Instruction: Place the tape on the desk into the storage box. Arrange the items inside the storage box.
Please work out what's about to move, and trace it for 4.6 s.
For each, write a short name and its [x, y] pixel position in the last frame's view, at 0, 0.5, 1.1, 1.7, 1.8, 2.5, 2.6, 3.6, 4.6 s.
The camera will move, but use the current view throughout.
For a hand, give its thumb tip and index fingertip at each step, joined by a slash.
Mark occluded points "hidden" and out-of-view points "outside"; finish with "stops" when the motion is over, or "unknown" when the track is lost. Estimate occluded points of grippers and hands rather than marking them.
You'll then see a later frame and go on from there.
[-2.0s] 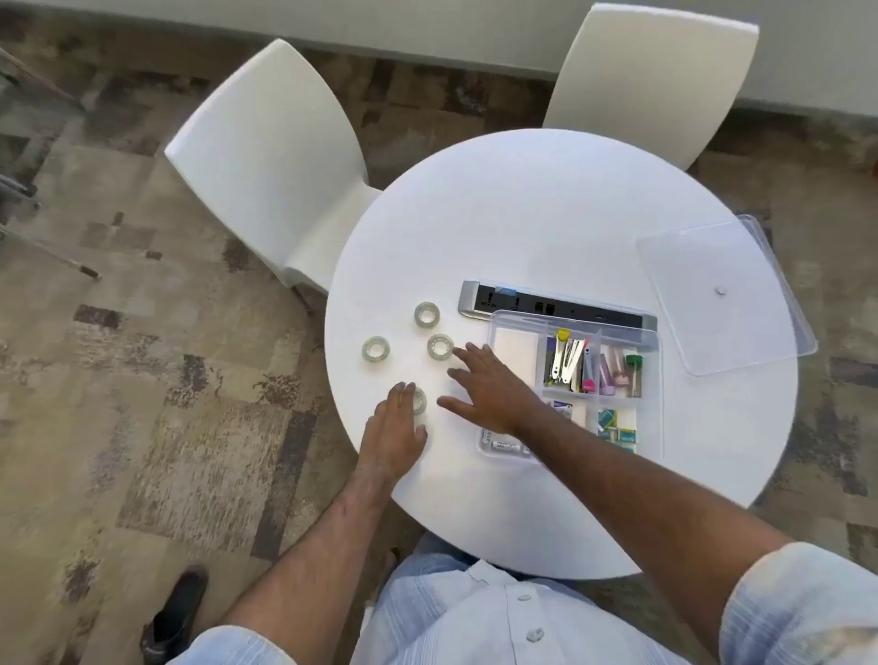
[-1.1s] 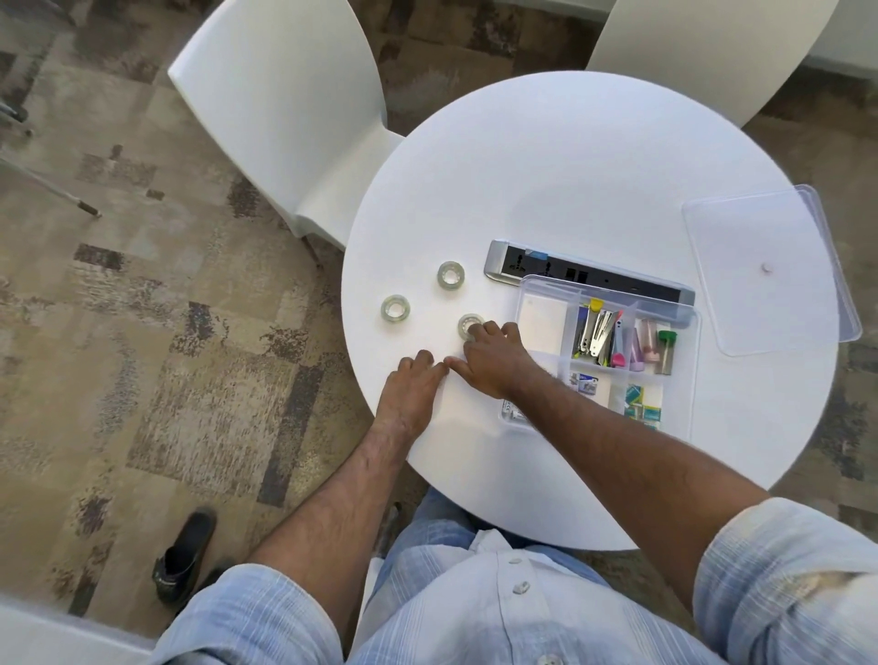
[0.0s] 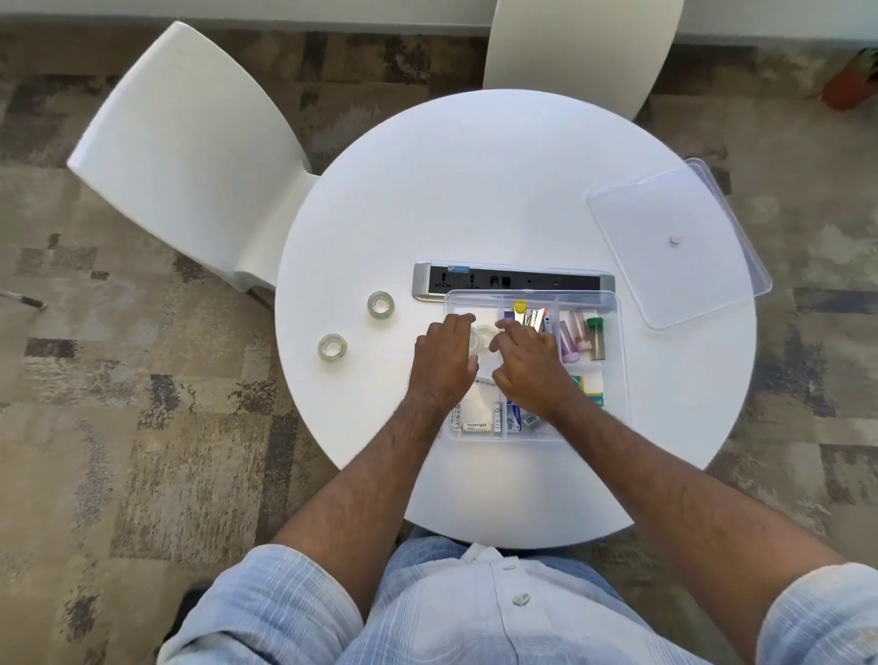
clear tape roll: [381, 304] [381, 304] [378, 303] [393, 325] [393, 322] [483, 318] [481, 317] hidden hidden
clear tape roll: [332, 348] [332, 348] [332, 344] [382, 337] [392, 335] [457, 325] stops
left hand: [472, 360]/[467, 322] [398, 368]/[380, 338] [343, 372]/[325, 329] [339, 395]/[353, 365] [345, 394]/[353, 365] [459, 343]/[456, 306] [463, 341]/[459, 301] [406, 349]/[370, 323] [403, 347]/[368, 321]
right hand: [504, 370]/[498, 351] [452, 359]/[443, 330] [394, 344]/[388, 317] [400, 356]/[401, 348] [402, 357]/[399, 348] [495, 351]/[485, 333] [500, 350]/[490, 333] [476, 324]/[476, 310] [462, 323]/[466, 314]

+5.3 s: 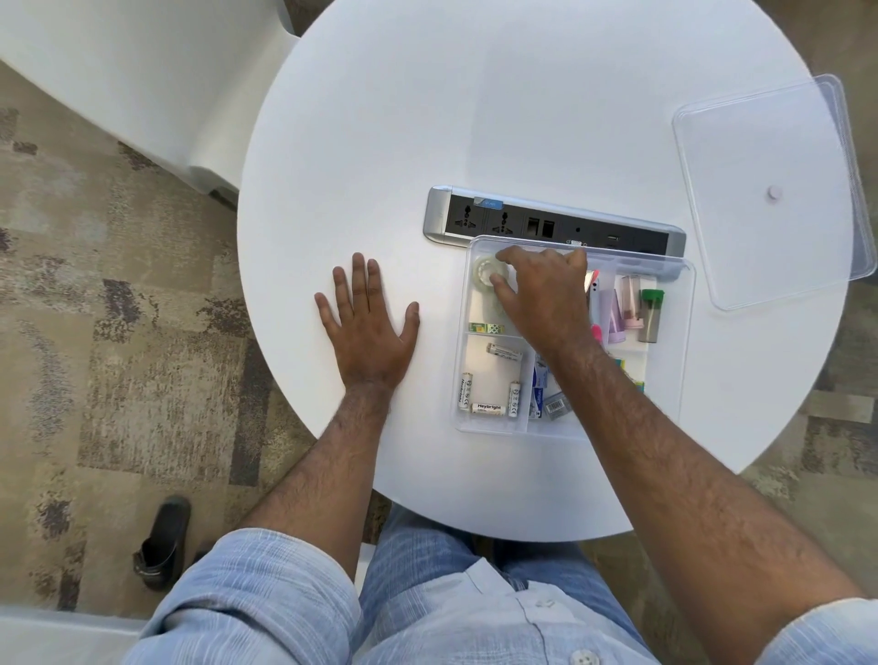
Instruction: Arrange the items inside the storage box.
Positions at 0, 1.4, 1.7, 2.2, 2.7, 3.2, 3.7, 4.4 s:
small green and yellow battery: [487, 328] [487, 328] [487, 328] [487, 328] [487, 328] [483, 326] [483, 322] [514, 307]
right hand: [492, 273]/[505, 255] [493, 301]/[499, 299] [509, 304]/[509, 302] [516, 325]/[502, 313] [505, 324]/[483, 303] [483, 319]/[485, 312] [483, 319]/[487, 312] [512, 322]/[510, 305]

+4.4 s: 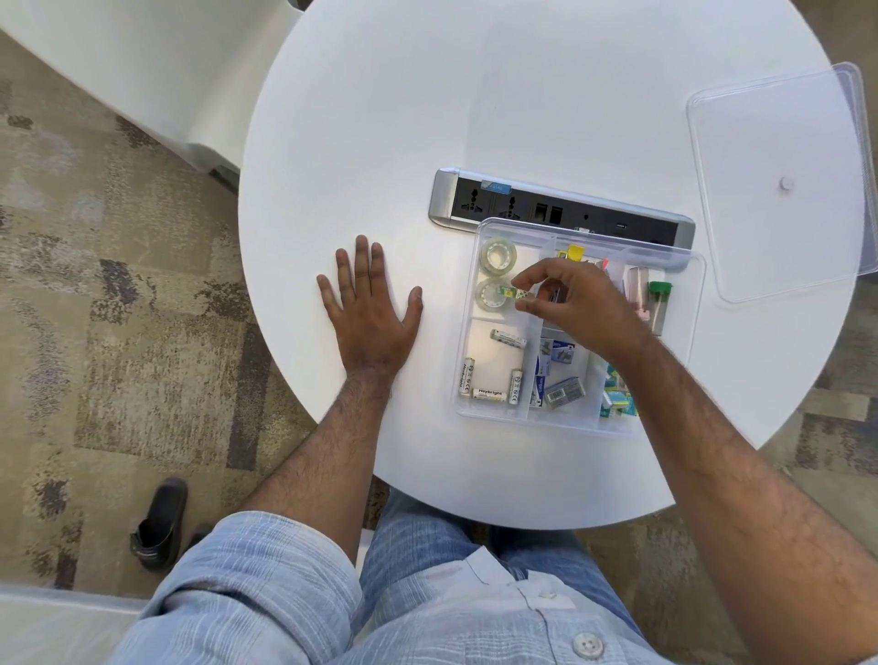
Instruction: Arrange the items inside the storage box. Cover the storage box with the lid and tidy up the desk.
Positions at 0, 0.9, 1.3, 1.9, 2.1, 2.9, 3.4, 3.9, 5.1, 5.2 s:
clear plastic box lid: [786, 184] [786, 184] [786, 184] [786, 184] [786, 184] [786, 184] [786, 184] [786, 184] [786, 184] [779, 290]
left hand: [409, 288]/[365, 247] [409, 289]/[365, 248] [409, 288]/[365, 247] [409, 288]/[365, 247] [409, 288]/[365, 247] [409, 287]/[365, 248] [409, 291]/[371, 248] [524, 209]/[501, 157] [749, 266]/[754, 208] [746, 274]/[739, 221]
right hand: [517, 308]/[516, 291] [504, 308]/[502, 302] [497, 308]/[498, 302] [505, 310]/[499, 298] [514, 301]/[505, 303] [536, 282]/[511, 263] [550, 299]/[543, 276] [682, 309]/[694, 282] [806, 404]/[826, 407] [805, 400]/[817, 406]

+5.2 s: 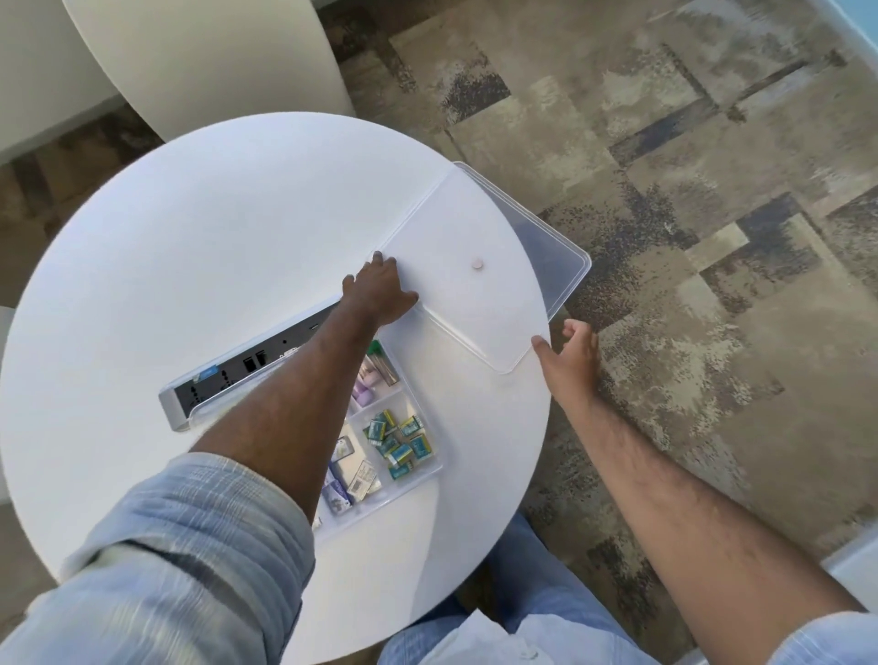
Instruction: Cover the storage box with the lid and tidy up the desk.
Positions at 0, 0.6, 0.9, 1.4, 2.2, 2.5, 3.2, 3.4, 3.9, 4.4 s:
clear plastic box lid: [480, 266] [501, 260] [512, 228] [424, 230] [356, 426] [351, 440] [327, 446] [327, 439] [327, 423] [330, 428]
left hand: [413, 293]/[388, 260] [422, 286]/[393, 259] [405, 257]/[379, 240] [242, 265]/[284, 274] [207, 517]/[199, 501] [212, 558]/[223, 533] [210, 544]/[204, 515] [212, 534]/[204, 506] [213, 512]/[206, 485] [219, 513]/[209, 486]
right hand: [535, 339]/[557, 331] [561, 312]/[559, 312] [560, 302]/[556, 299] [533, 326]/[532, 326] [479, 379]/[443, 377] [469, 394]/[434, 387] [405, 399]/[394, 368] [401, 390]/[390, 359] [397, 373]/[388, 347] [403, 380]/[388, 358]

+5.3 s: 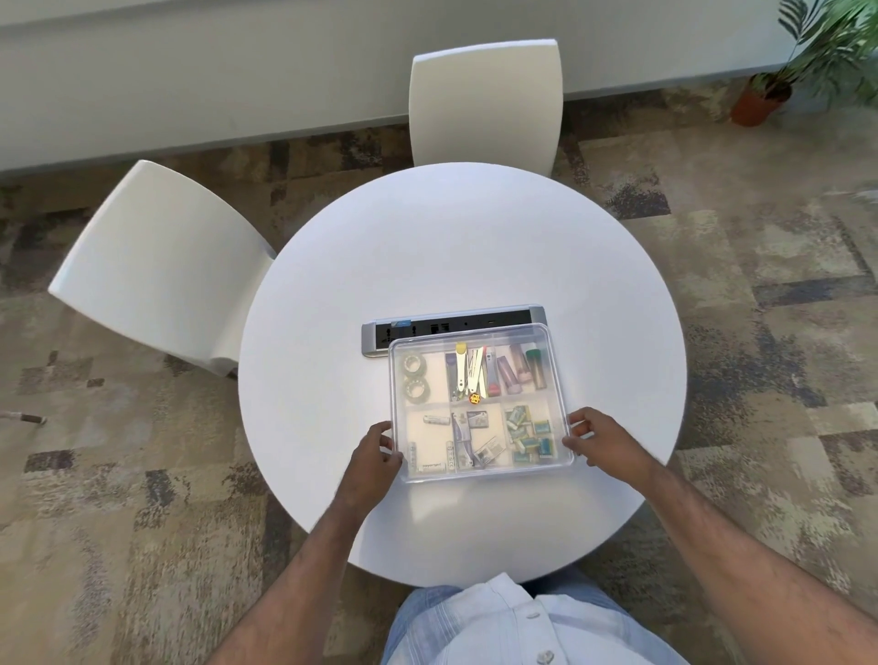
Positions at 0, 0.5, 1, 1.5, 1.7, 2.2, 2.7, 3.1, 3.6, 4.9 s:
left hand: [397, 453]/[394, 430] [400, 474]/[395, 474] [399, 472]/[395, 471] [396, 420]/[391, 412] [391, 373]/[390, 372] [391, 345]/[393, 347] [395, 338]/[396, 345] [421, 334]/[425, 324] [456, 360]/[451, 330] [479, 467]/[414, 409]
right hand: [566, 439]/[568, 427] [572, 455]/[577, 459] [569, 453]/[576, 457] [554, 382]/[558, 386] [552, 347]/[551, 354] [549, 322]/[547, 331] [542, 322]/[541, 328] [491, 329]/[479, 315] [471, 360]/[465, 329] [488, 466]/[523, 402]

